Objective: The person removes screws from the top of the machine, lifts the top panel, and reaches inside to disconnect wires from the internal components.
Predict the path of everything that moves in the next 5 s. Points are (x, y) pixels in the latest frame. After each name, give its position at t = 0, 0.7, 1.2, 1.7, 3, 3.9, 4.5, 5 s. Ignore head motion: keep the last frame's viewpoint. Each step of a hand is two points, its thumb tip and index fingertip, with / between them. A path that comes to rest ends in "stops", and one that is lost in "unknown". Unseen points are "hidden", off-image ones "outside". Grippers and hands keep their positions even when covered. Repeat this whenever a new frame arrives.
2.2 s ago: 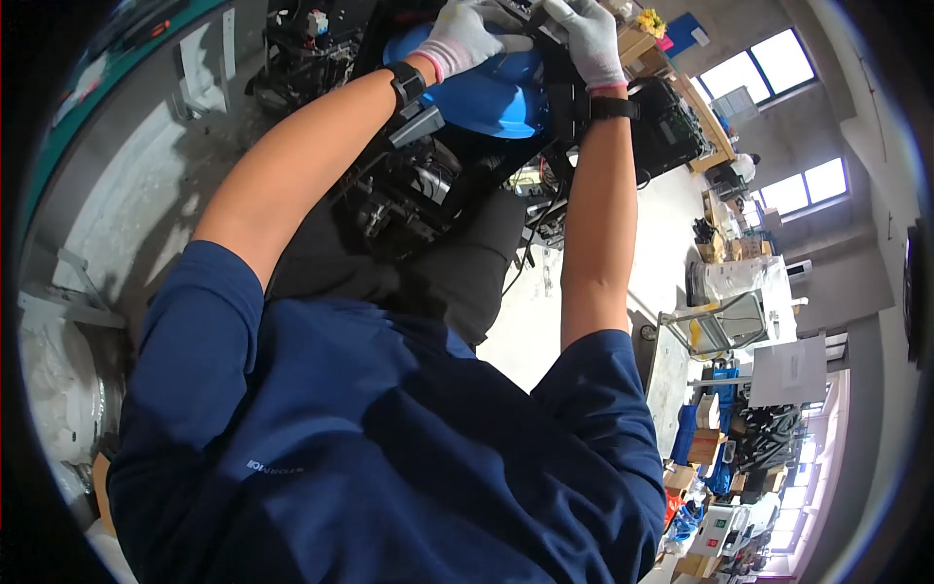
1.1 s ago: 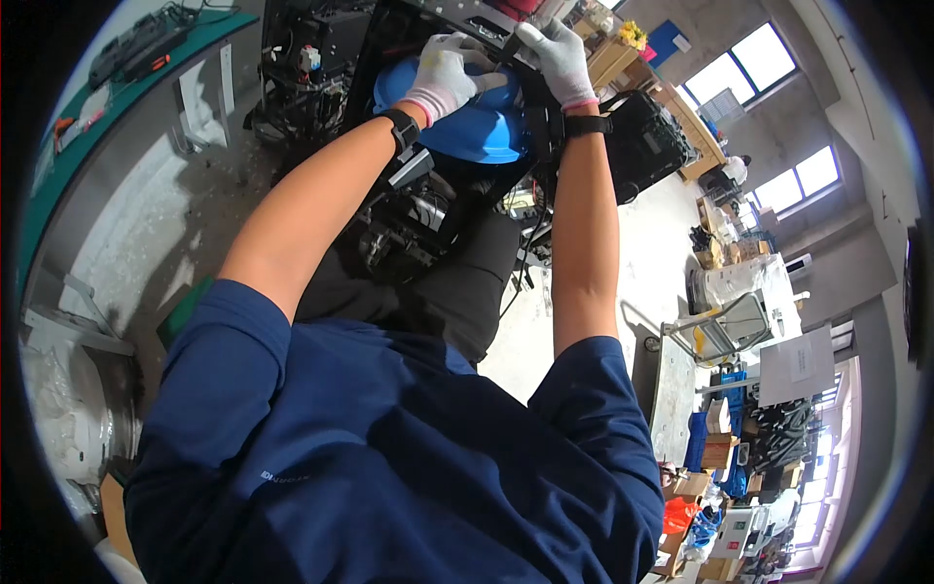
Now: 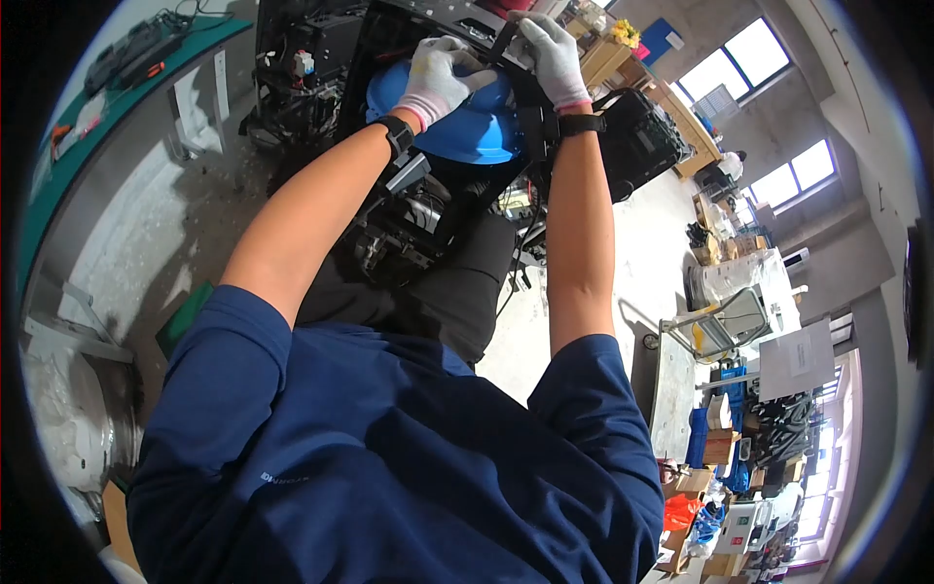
left hand: (488, 77)/(472, 65) (489, 78)/(470, 66) (489, 77)/(475, 72) (486, 78)/(471, 65) (484, 82)/(471, 72) (475, 89)/(474, 65) (464, 79)/(475, 59) (464, 80)/(474, 59)

